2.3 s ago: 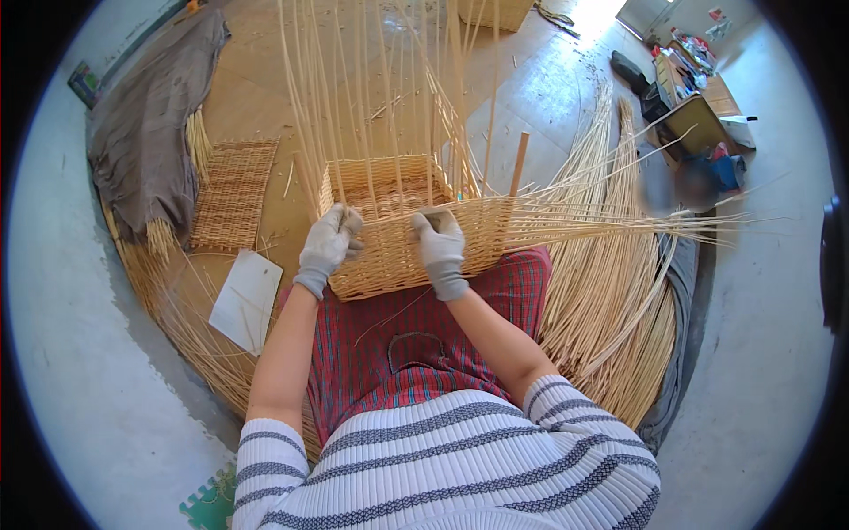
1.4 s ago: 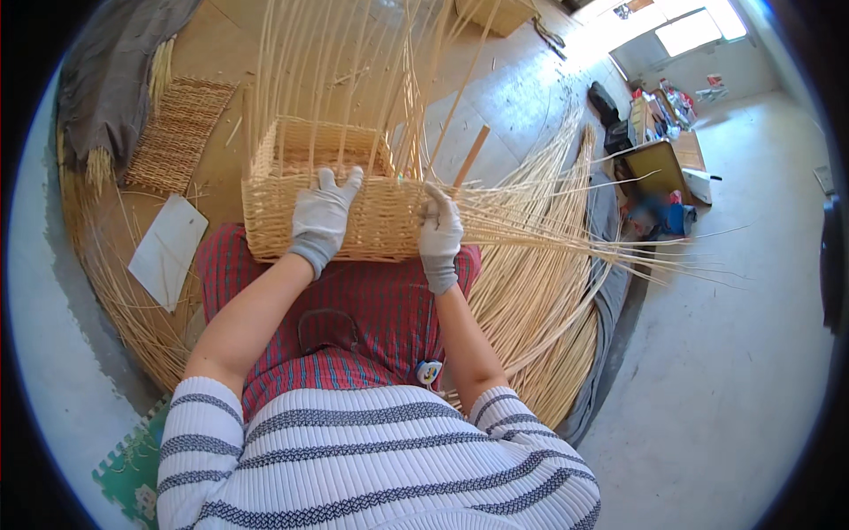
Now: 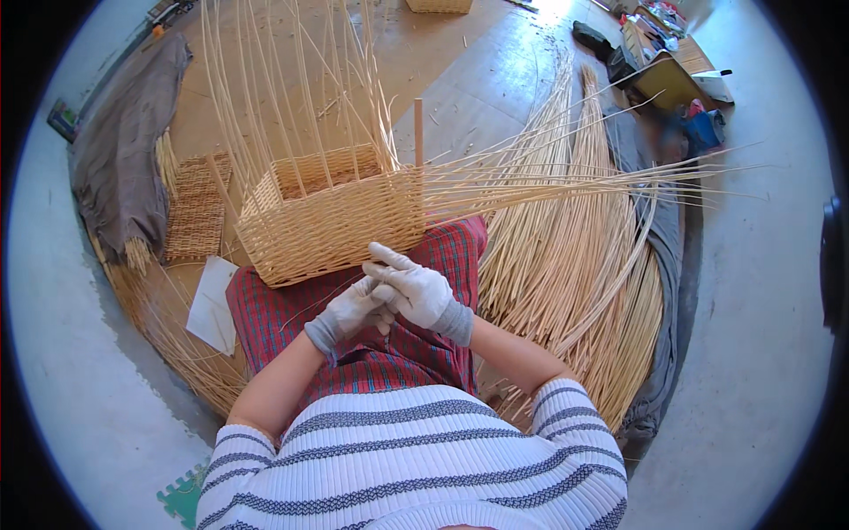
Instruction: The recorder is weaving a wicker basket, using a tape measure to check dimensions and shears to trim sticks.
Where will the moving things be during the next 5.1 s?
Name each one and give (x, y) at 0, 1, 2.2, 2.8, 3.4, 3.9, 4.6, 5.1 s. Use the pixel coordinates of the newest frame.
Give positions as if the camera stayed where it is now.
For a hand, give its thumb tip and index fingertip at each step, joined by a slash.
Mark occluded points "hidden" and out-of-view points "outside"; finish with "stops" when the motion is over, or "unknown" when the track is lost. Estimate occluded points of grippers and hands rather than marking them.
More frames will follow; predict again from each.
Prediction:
unfinished wicker basket: (332, 215) (332, 215) (327, 205) (291, 209) (339, 202) (373, 181) (372, 196) (363, 191)
small blue and white tape measure: hidden (430, 104) (488, 294) (542, 250) (587, 183) (513, 163) (518, 179) (539, 211)
left hand: (386, 286)/(398, 286) (208, 158)/(209, 151) (408, 185)/(405, 155) (184, 143)/(215, 140) (140, 127)/(176, 102) (247, 92)/(268, 89) (258, 111)/(269, 119) (227, 143)/(238, 137)
right hand: (383, 291)/(370, 264) (425, 106)/(433, 105) (508, 269)/(491, 273) (575, 220)/(550, 217) (609, 129)/(591, 153) (530, 128)/(517, 144) (533, 153)/(519, 167) (560, 186)/(539, 194)

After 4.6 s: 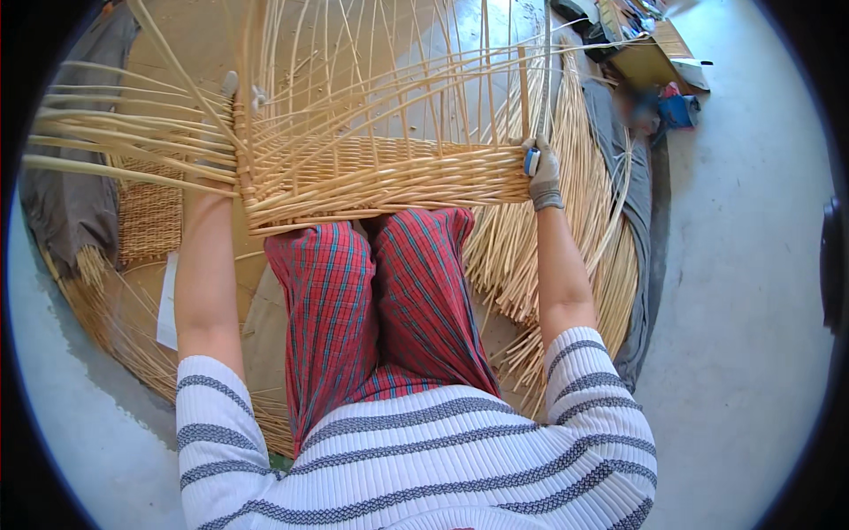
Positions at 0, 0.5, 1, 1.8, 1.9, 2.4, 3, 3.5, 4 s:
unfinished wicker basket: (378, 179) (375, 178) (371, 173) (383, 169) (391, 157) (391, 178) (385, 188) (380, 182) (396, 180)
small blue and white tape measure: (531, 162) (557, 199) (531, 150) (519, 167) (528, 162) (353, 99) (329, 103) (340, 80) (547, 213)
left hand: (237, 77)/(249, 87) (196, 122)/(210, 114) (214, 94)/(225, 110) (321, 197)/(309, 152) (325, 177)/(315, 128) (348, 233)/(331, 184) (355, 238)/(336, 187) (339, 239)/(332, 179) (286, 229)/(305, 177)
right hand: (543, 135)/(527, 147) (574, 173)/(555, 180) (543, 122)/(524, 130) (537, 147)/(517, 147) (557, 147)/(538, 142) (355, 68)/(358, 65) (307, 80)/(320, 87) (336, 58)/(352, 59) (544, 174)/(531, 195)

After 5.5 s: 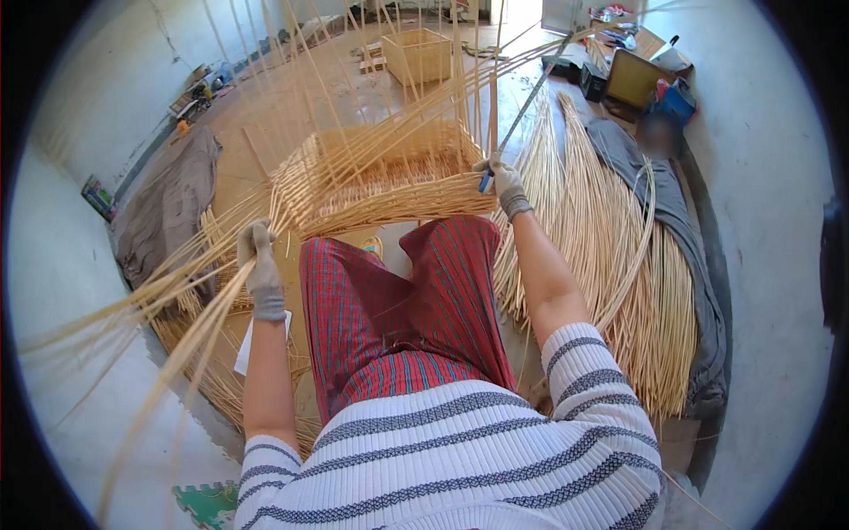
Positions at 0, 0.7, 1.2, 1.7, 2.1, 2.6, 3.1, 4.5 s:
unfinished wicker basket: (385, 179) (382, 207) (381, 201) (382, 204) (382, 204) (382, 204) (382, 204) (374, 205)
small blue and white tape measure: (486, 182) (478, 216) (492, 208) (481, 246) (434, 158) (405, 137) (481, 112) (457, 325)
left hand: (261, 229)/(265, 226) (289, 276)/(292, 279) (294, 280)/(294, 278) (287, 261)/(272, 239) (267, 187)/(252, 166) (265, 173)/(266, 162) (254, 173)/(256, 164) (207, 269)/(192, 240)
right hand: (492, 155)/(478, 170) (488, 189)/(470, 197) (498, 179)/(483, 193) (474, 227)/(465, 233) (414, 153)/(429, 164) (397, 137)/(409, 141) (480, 117)/(485, 115) (378, 209)/(363, 197)

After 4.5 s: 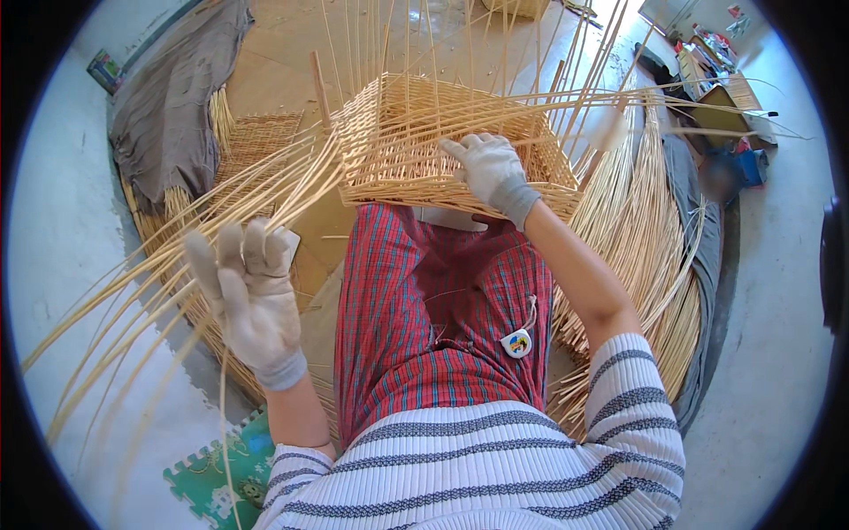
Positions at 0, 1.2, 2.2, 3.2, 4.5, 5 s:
left hand: (214, 283)/(182, 211) (425, 95)/(397, 56) (406, 187)/(379, 154) (399, 174)/(397, 191) (454, 181)/(446, 193) (450, 181)/(439, 184)
right hand: (463, 169)/(446, 145) (434, 182)/(432, 167) (376, 99)/(372, 94) (411, 96)/(412, 57) (488, 131)/(493, 98) (464, 112)/(457, 83)

